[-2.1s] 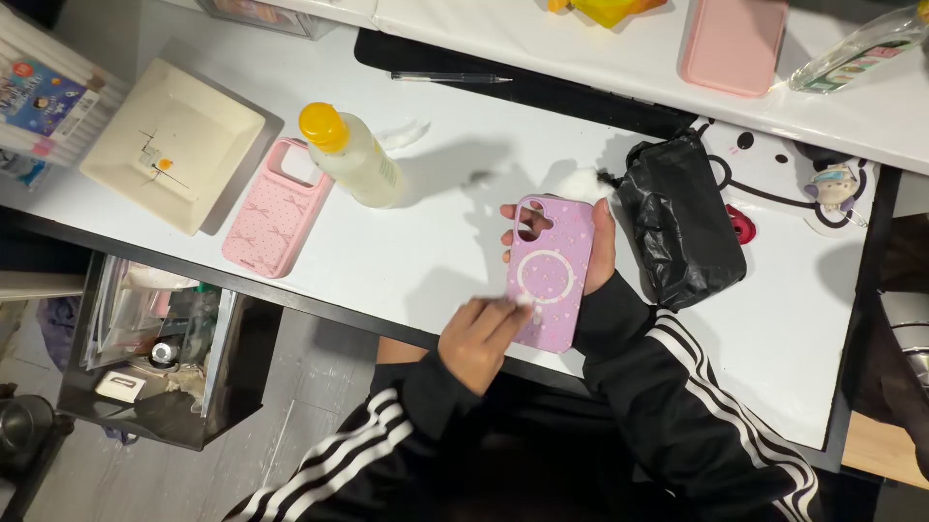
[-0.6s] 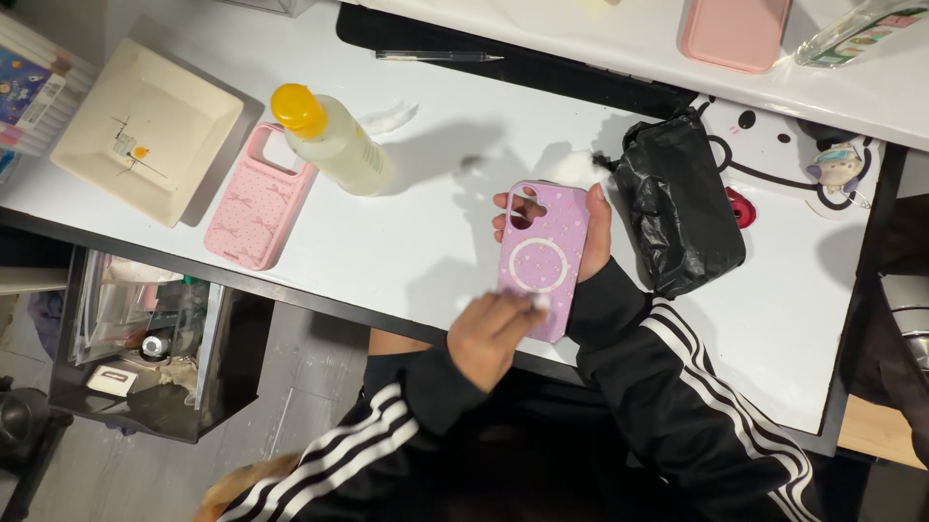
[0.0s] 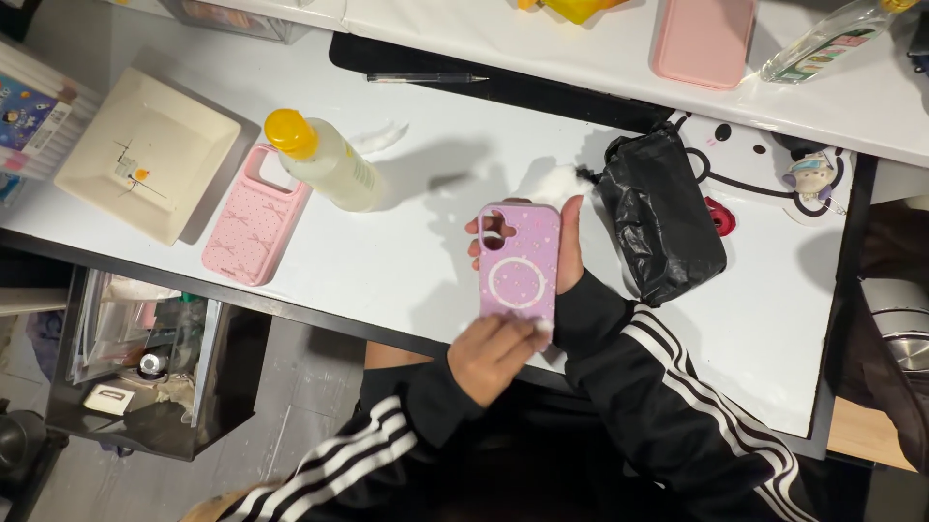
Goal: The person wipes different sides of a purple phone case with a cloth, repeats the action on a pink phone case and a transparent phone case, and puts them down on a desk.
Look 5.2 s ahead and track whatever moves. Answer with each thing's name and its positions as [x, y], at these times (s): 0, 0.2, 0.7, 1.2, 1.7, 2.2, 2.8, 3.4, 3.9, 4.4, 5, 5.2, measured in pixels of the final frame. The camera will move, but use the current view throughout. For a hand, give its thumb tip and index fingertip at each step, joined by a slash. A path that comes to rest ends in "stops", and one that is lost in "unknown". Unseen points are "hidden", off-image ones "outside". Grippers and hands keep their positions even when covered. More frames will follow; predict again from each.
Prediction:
purple phone case with white ring: [518, 276] [532, 284] [516, 271] [519, 268] [554, 254] [701, 292] [779, 355] [704, 369] [650, 381] [658, 379] [653, 395] [646, 379]
pink phone case with bow pattern: [257, 213] [257, 213] [257, 213] [257, 213] [255, 206] [238, 226] [686, 269] [686, 258] stops
small white cotton wad: [543, 326] [546, 212] [543, 261] [548, 247] hidden hidden [625, 249] [595, 363] [694, 381] [621, 455] [637, 376] [611, 441]
left hand: [534, 341]/[545, 327] [526, 254]/[545, 222] [521, 293]/[540, 266] [527, 279]/[544, 253] [231, 233]/[215, 211] [283, 255]/[205, 235] [662, 321]/[639, 249] [593, 374]/[589, 356] [651, 427]/[681, 404] [604, 474]/[609, 462] [594, 414]/[624, 387] [597, 443]/[618, 430]
right hand: [587, 195]/[490, 211] [579, 196]/[499, 202] [582, 193]/[490, 209] [586, 202]/[494, 203] [646, 189]/[537, 180] [849, 267]/[733, 238] outside/[838, 307] [850, 373]/[741, 298] [771, 378]/[626, 308] [789, 356]/[674, 289] [783, 389]/[630, 310] [772, 356]/[645, 293]

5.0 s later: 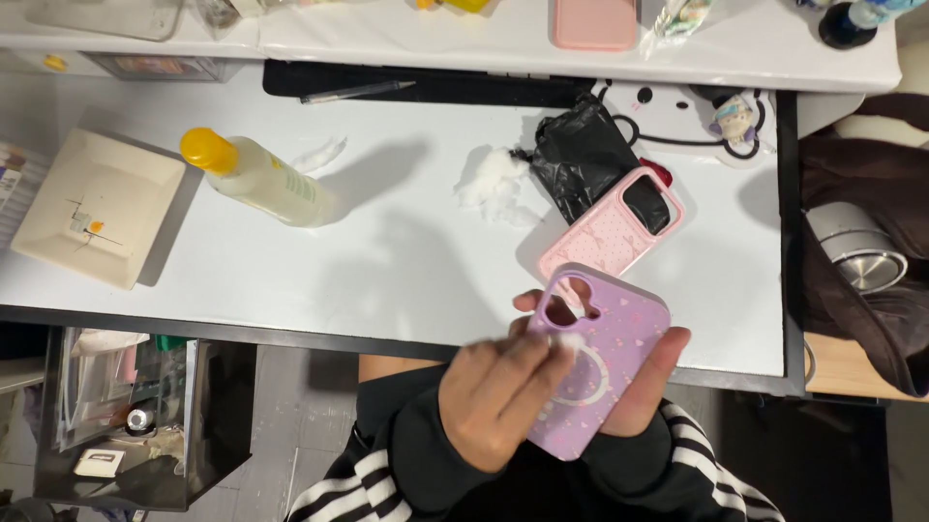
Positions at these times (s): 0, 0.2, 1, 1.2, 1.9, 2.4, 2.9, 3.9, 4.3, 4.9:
purple phone case with white ring: [592, 360] [584, 345] [550, 344] [533, 357] [680, 352] [742, 349] [655, 327] [637, 326] [623, 332] [615, 329]
pink phone case with bow pattern: [613, 229] [613, 229] [613, 229] [613, 229] [648, 209] [625, 198] [613, 214] stops
small white cotton wad: [569, 342] [555, 410] [570, 418] [525, 350] hidden hidden [600, 294] [586, 378] [565, 411] [557, 406]
left hand: [536, 386]/[556, 354] [545, 414]/[557, 397] [562, 426]/[571, 413] [505, 364]/[516, 346] [579, 241]/[557, 239] [582, 249]/[573, 252] [574, 306]/[592, 284] [565, 400]/[586, 378] [567, 419]/[574, 404] [557, 425]/[571, 407]
right hand: [702, 330]/[564, 284] [697, 303]/[566, 263] [644, 296]/[528, 265] [618, 304]/[515, 278] [800, 338]/[705, 275] [894, 363]/[786, 272] [773, 293]/[674, 241] [758, 281]/[643, 238] [713, 269]/[620, 244] [709, 269]/[611, 242]

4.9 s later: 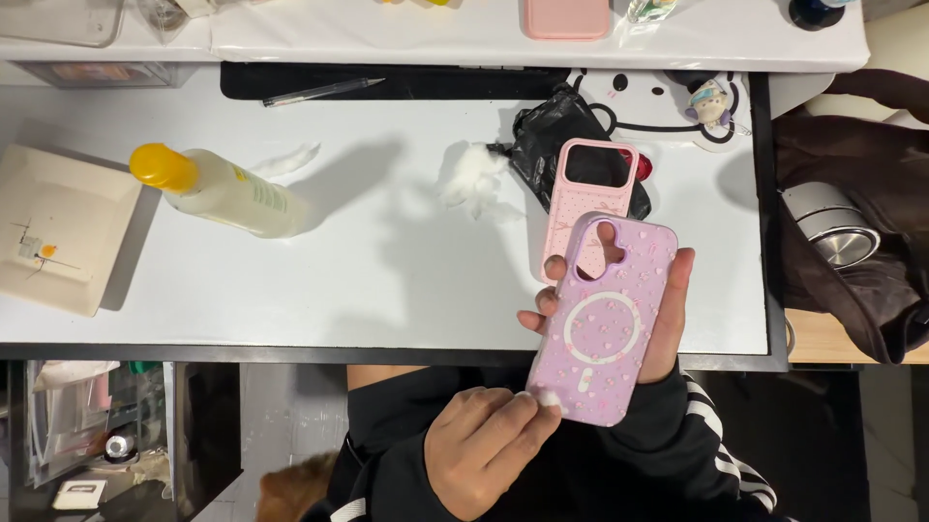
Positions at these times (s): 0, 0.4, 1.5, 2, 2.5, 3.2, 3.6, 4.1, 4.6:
purple phone case with white ring: [604, 319] [574, 324] [541, 337] [546, 319] [540, 313] [550, 338] [556, 330] [577, 308] [552, 327]
small white cotton wad: [547, 399] [558, 409] [559, 354] [578, 402] [497, 302] [522, 271] [527, 256] [570, 378] [611, 355]
left hand: [547, 417]/[561, 399] [545, 416]/[567, 395] [549, 386]/[564, 360] [574, 412]/[586, 399] [484, 313]/[494, 298] [514, 307]/[525, 274] [522, 300]/[530, 265] [549, 390]/[561, 374] [581, 375]/[601, 350]
right hand: [697, 256]/[599, 231] [676, 266]/[546, 237] [529, 290]/[525, 251] [536, 281]/[530, 252] [604, 294]/[553, 239] [580, 337]/[572, 255] [586, 329]/[583, 245] [671, 268]/[565, 216] [632, 304]/[535, 262]

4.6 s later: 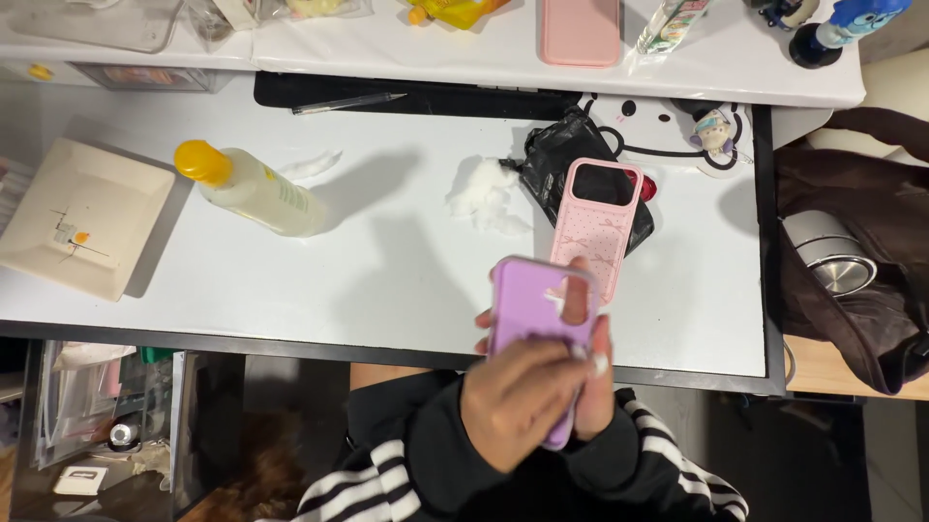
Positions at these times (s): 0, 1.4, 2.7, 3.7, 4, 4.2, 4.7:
purple phone case with white ring: [540, 336] [576, 304] [554, 308] [573, 308] [668, 265] [774, 241] [768, 245]
small white cotton wad: [595, 362] [546, 377] [560, 383] [477, 364] [460, 333] [461, 323] [561, 295]
left hand: [567, 383]/[585, 358] [526, 382]/[539, 370] [553, 401]/[557, 380] [473, 343]/[473, 339] [455, 321]/[453, 313] [458, 309]/[457, 302] [551, 301]/[552, 283]
right hand: [615, 313]/[523, 274] [662, 270]/[595, 210] [620, 269]/[542, 226] [677, 272]/[575, 218] [788, 250]/[682, 192] [906, 246]/[826, 169] [909, 239]/[824, 162]

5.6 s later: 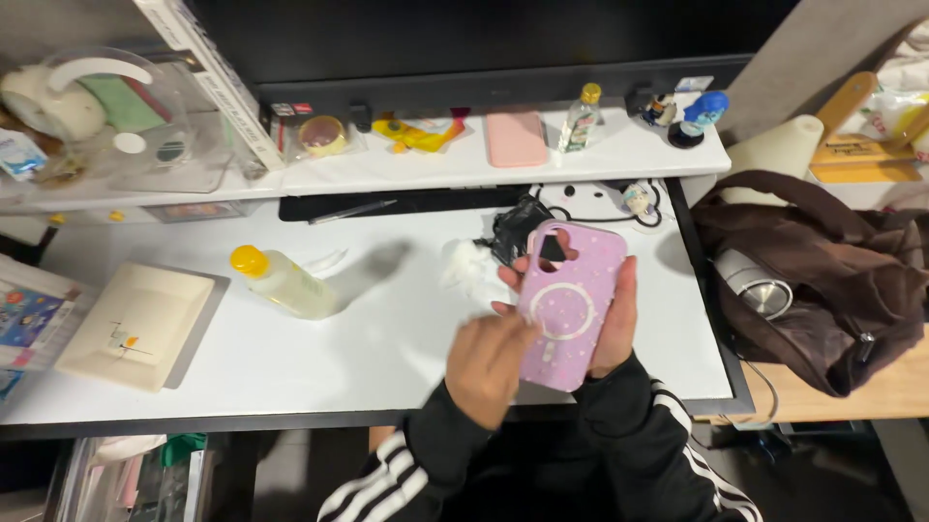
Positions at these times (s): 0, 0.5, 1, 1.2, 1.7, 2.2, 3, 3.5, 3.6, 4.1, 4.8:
purple phone case with white ring: [566, 304] [521, 323] [499, 364] [497, 343] [484, 350] [510, 350] [519, 332] [528, 329] [528, 331] [538, 321] [496, 358]
left hand: [519, 343]/[535, 322] [515, 382]/[525, 354] [487, 339]/[485, 307] [509, 387]/[518, 362] [488, 375]/[500, 348] [487, 380]/[495, 343] [511, 409]/[522, 380] [487, 392]/[500, 367] [471, 377]/[484, 352] [501, 406]/[509, 386] [510, 387]/[519, 356]
right hand: [637, 262]/[553, 239] [580, 284]/[489, 271] [533, 322]/[477, 300] [549, 312]/[474, 305] [529, 310]/[456, 313] [557, 305]/[485, 297] [576, 296]/[501, 278] [588, 297]/[512, 272] [587, 296]/[511, 271] [606, 292]/[529, 260] [546, 333]/[471, 322]

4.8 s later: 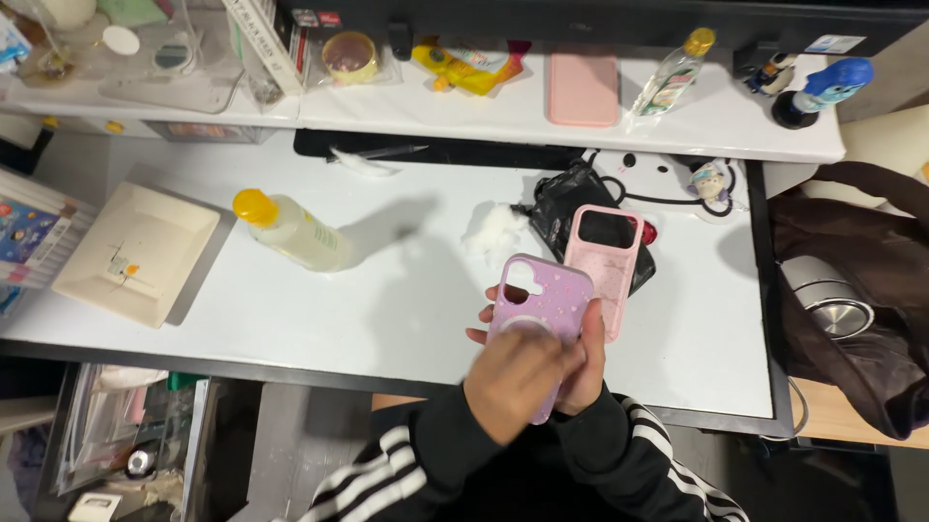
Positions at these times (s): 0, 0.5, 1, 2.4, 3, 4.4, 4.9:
purple phone case with white ring: [537, 328] [523, 366] [527, 348] [494, 312] [475, 302] [478, 303] [493, 326]
small white cotton wad: hidden hidden hidden [444, 233] hidden hidden [514, 348]
left hand: [555, 364]/[574, 334] [504, 316]/[523, 293] [503, 327]/[521, 299] [432, 242]/[442, 226] [444, 192]/[447, 174] [453, 285]/[462, 269] [497, 381]/[508, 352]
right hand: [603, 310]/[517, 285] [573, 334]/[510, 299] [582, 333]/[509, 298] [525, 271]/[515, 249] [394, 433]/[398, 417] [548, 332]/[534, 305] [533, 317]/[499, 289]

